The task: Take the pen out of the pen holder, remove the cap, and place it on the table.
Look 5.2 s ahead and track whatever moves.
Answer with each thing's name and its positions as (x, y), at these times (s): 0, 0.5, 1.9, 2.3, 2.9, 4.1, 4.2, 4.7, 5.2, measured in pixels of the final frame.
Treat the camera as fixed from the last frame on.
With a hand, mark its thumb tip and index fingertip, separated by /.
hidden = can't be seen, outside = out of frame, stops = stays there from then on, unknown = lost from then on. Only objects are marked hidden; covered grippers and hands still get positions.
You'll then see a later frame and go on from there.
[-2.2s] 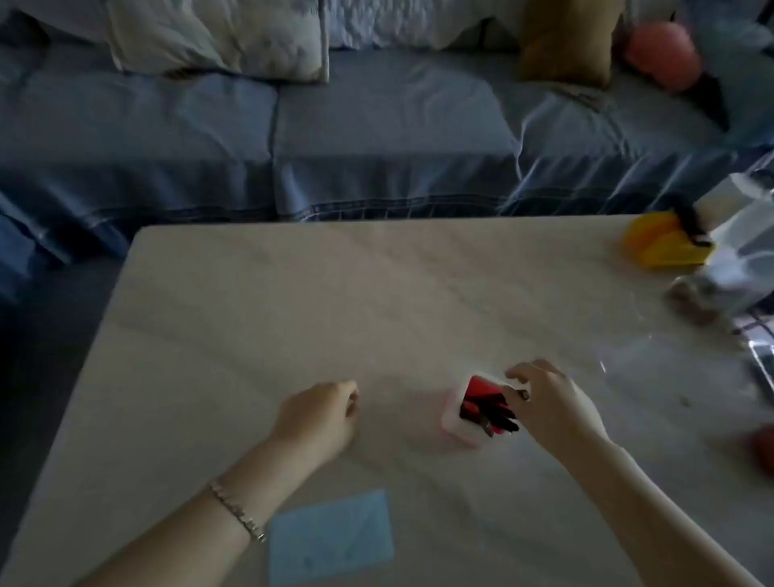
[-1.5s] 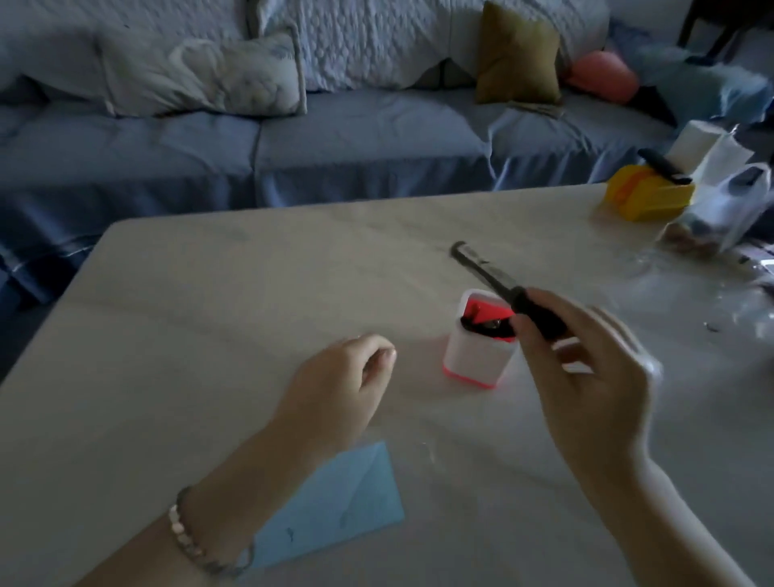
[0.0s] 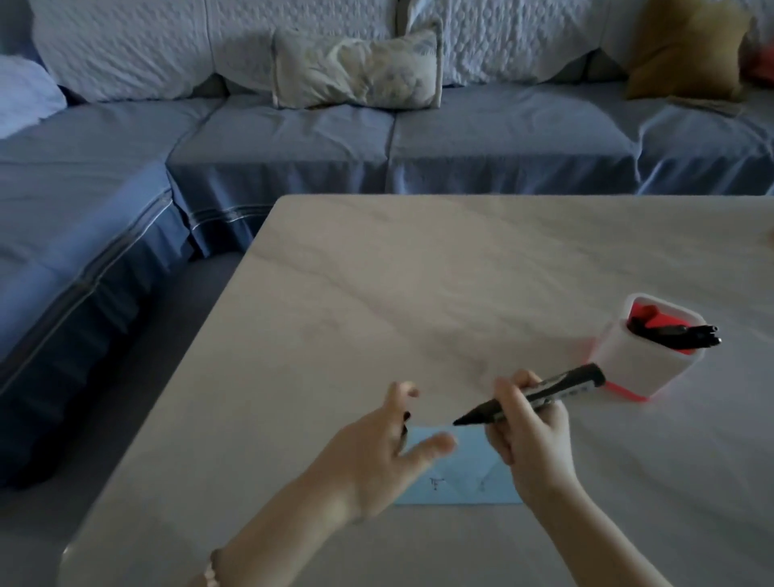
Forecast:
thick black marker: (530, 396) (404, 380) (356, 379) stops
wide black marker cap: (405, 424) (306, 396) (323, 394) stops
slim grey pen: hidden hidden hidden (690, 347) (527, 388) (475, 449) (481, 422) (553, 393) (474, 391)
small grey pen cap: hidden hidden hidden (561, 366) hidden hidden hidden (494, 443) (379, 361)
left hand: (459, 432)/(435, 397) (311, 396)/(305, 392) (482, 465)/(478, 410) (523, 437)/(486, 372) (477, 417)/(491, 445) (453, 428)/(432, 431) (454, 405)/(455, 396) (495, 434)/(477, 481) (376, 356)/(380, 354)
right hand: (489, 384)/(519, 410) (379, 381)/(405, 375) (670, 323)/(667, 323) (708, 328)/(683, 324) (475, 377)/(471, 413) (475, 447)/(489, 471) (483, 425)/(488, 454) (552, 365)/(566, 375) (473, 383)/(455, 377)

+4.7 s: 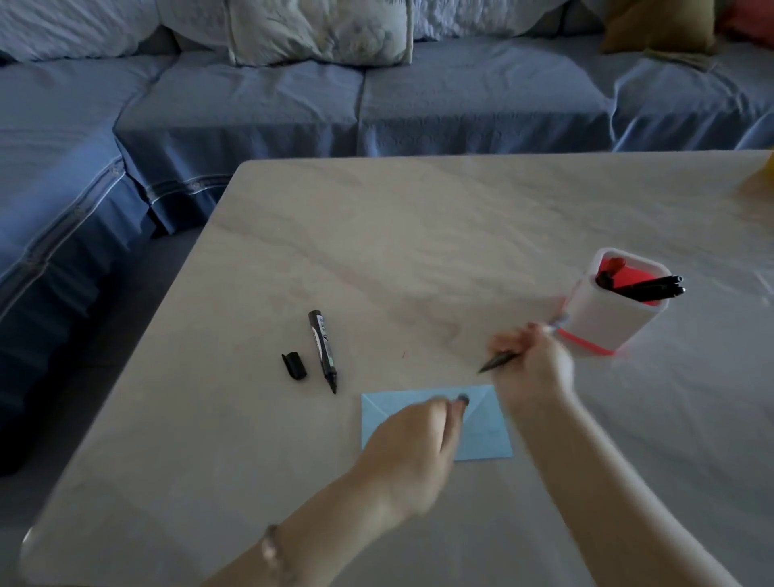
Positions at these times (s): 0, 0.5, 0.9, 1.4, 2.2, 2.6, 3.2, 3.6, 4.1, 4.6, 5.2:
slim grey pen: (520, 347) (443, 352) (375, 332) stops
small grey pen cap: (462, 401) (349, 328) (352, 344) stops
red twin-tip marker: (613, 266) (613, 266) (613, 266) (613, 266) (621, 251) (420, 320) (485, 353) (492, 371) (505, 348) (461, 331) (450, 300)
red marker cap: hidden hidden hidden hidden (630, 284) (434, 382) (437, 404) (438, 419) (362, 377) (404, 334) (408, 359)
left hand: (463, 392)/(446, 439) (346, 324)/(351, 322) (358, 334)/(347, 340) (482, 467)/(475, 418) (491, 354)/(489, 361) (430, 347)/(442, 360) (451, 382)/(445, 403) (467, 394)/(456, 418) (363, 343)/(366, 360) (400, 331)/(397, 331) (409, 332)/(400, 341)
right hand: (522, 323)/(535, 331) (445, 345)/(427, 340) (379, 329)/(372, 340) (604, 296)/(597, 279) (602, 292)/(591, 272) (449, 391)/(428, 362) (446, 353)/(455, 391) (458, 367)/(457, 406) (483, 342)/(490, 365) (452, 333)/(457, 349) (537, 273)/(534, 253)

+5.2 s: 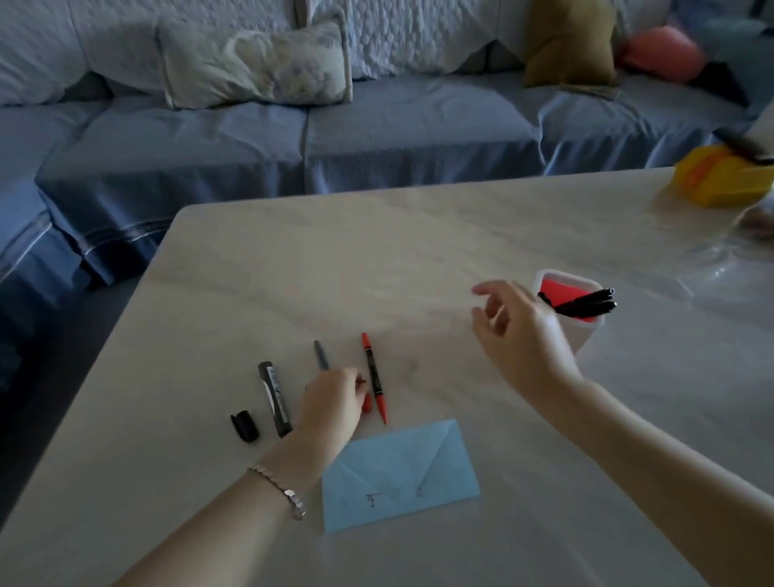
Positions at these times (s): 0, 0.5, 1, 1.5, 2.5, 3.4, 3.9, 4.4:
thin black twin-tip marker: hidden (557, 284) (401, 337) (472, 399) (423, 369) (403, 366) stops
black pen cap: hidden hidden (399, 405) hidden hidden (398, 384) stops
thin black twin-tip marker: hidden hidden hidden hidden hidden (582, 307) (425, 356) (342, 404)
left hand: (365, 374)/(358, 384) (381, 355)/(380, 360) (405, 362)/(413, 386) (446, 420)/(430, 467) (395, 363)/(394, 361) (412, 371)/(416, 358) (424, 368)/(444, 383) (316, 417)/(331, 416)
right hand: (480, 306)/(476, 286) (539, 280)/(541, 275) (438, 406)/(426, 376) (432, 391)/(448, 423) (410, 354)/(423, 350) (592, 295)/(591, 307) (411, 406)/(404, 390) (315, 402)/(327, 442)

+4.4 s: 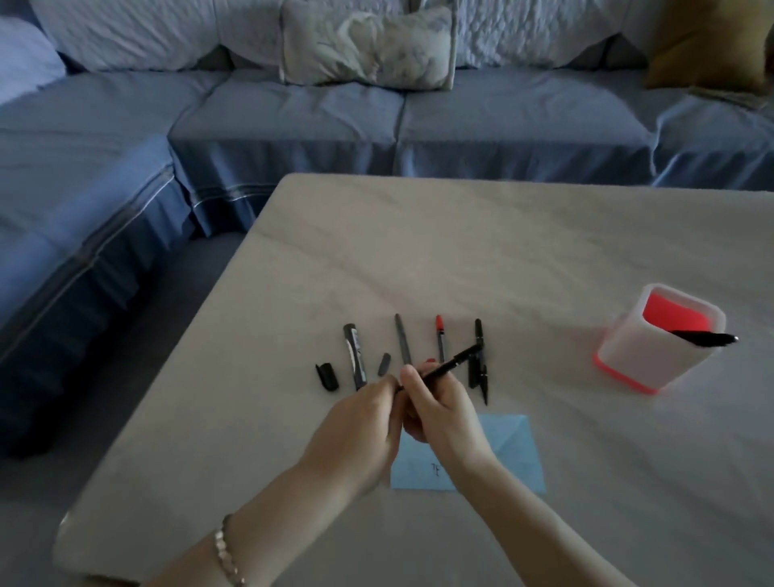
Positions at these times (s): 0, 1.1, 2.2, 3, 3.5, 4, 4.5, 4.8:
thin black twin-tip marker: (443, 368) (304, 382) (323, 392) stops
black pen cap: hidden (267, 433) (317, 411) stops
thin black twin-tip marker: hidden hidden hidden (552, 354) (543, 389) (603, 374) (609, 394) (560, 370)
black pen cap: hidden hidden hidden (528, 395) (497, 383) (471, 373) (519, 379) (521, 371)
left hand: (407, 377)/(415, 381) (274, 404)/(272, 412) (468, 390)/(467, 382) (523, 354)/(549, 389) (503, 400)/(500, 412) (476, 371)/(472, 385) (516, 357)/(516, 352) (508, 366)/(506, 360)
right hand: (405, 365)/(414, 402) (298, 394)/(316, 377) (706, 313)/(740, 289) (523, 419)/(513, 398) (492, 382)/(494, 412) (572, 362)/(582, 374) (578, 390)/(583, 402) (541, 359)/(541, 355)

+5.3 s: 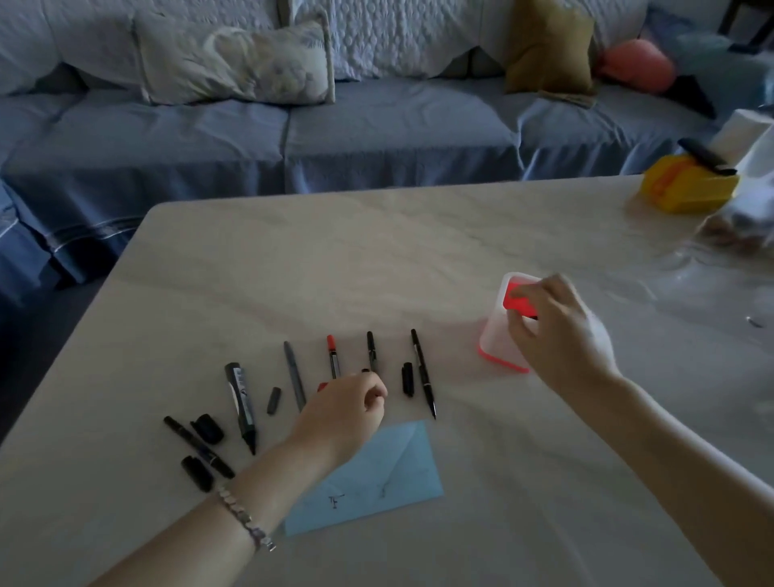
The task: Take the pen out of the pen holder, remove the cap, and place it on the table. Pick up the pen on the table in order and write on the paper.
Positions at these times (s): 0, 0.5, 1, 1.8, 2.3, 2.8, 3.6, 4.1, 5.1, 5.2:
thin black twin-tip marker: (548, 311) (548, 301) (402, 342) (513, 393) (540, 420) (499, 427) (402, 461) (362, 449) (345, 456) (345, 456)
black pen cap: hidden (573, 314) (505, 356) (397, 423) (463, 375) (447, 396) stops
light blue paper envelope: (365, 477) (365, 477) (365, 477) (365, 477) (365, 477) (381, 475) (357, 489) stops
left hand: (378, 387)/(387, 392) (384, 381)/(394, 390) (401, 367)/(407, 382) (421, 411)/(409, 425) (469, 376)/(457, 376) (340, 505)/(329, 483) (354, 526)/(355, 502) (348, 515)/(354, 498) stops
right hand: (516, 310)/(514, 292) (547, 296)/(540, 285) (417, 409)/(418, 393) (470, 372)/(502, 404) (511, 401)/(527, 427) (475, 405)/(483, 437) (381, 432)/(379, 439) (360, 424)/(371, 447) (362, 431)/(373, 451) (363, 435)/(376, 453)

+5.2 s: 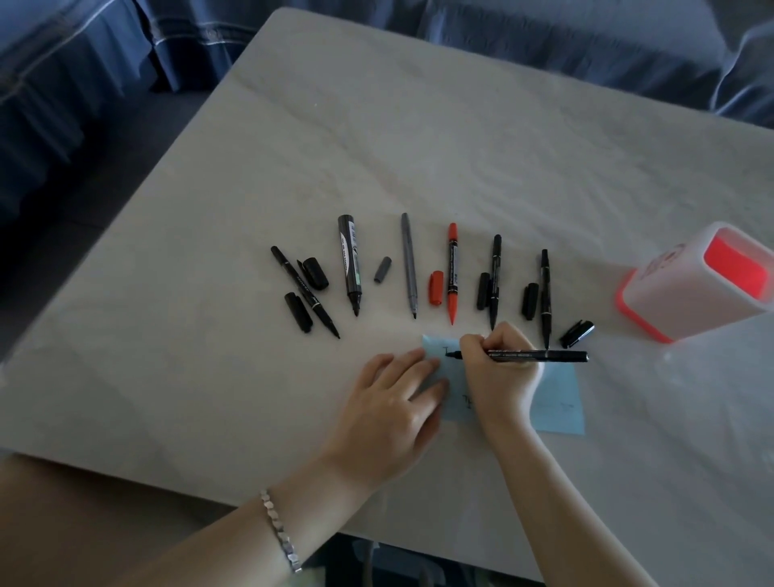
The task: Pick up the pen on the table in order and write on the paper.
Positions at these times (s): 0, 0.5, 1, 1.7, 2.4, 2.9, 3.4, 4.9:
thin black twin-tip marker: (545, 298) (545, 298) (545, 298) (545, 298) (543, 299) (646, 341) (537, 350) (531, 354)
thin black twin-tip marker: (518, 356) (513, 353) (527, 357) (695, 368) (635, 362) stops
left hand: (437, 403)/(439, 390) (436, 401)/(438, 388) (436, 403)/(438, 388) (443, 420)/(462, 400) (446, 433)/(464, 419) (449, 436)/(465, 419) (450, 437)/(461, 420) (451, 427)/(462, 403)
right hand: (471, 339)/(492, 362) (467, 335)/(485, 358) (479, 343)/(498, 364) (621, 340)/(623, 353) (542, 302)/(569, 320) (591, 314)/(612, 325) (477, 311)/(490, 341) (486, 335)/(495, 360)

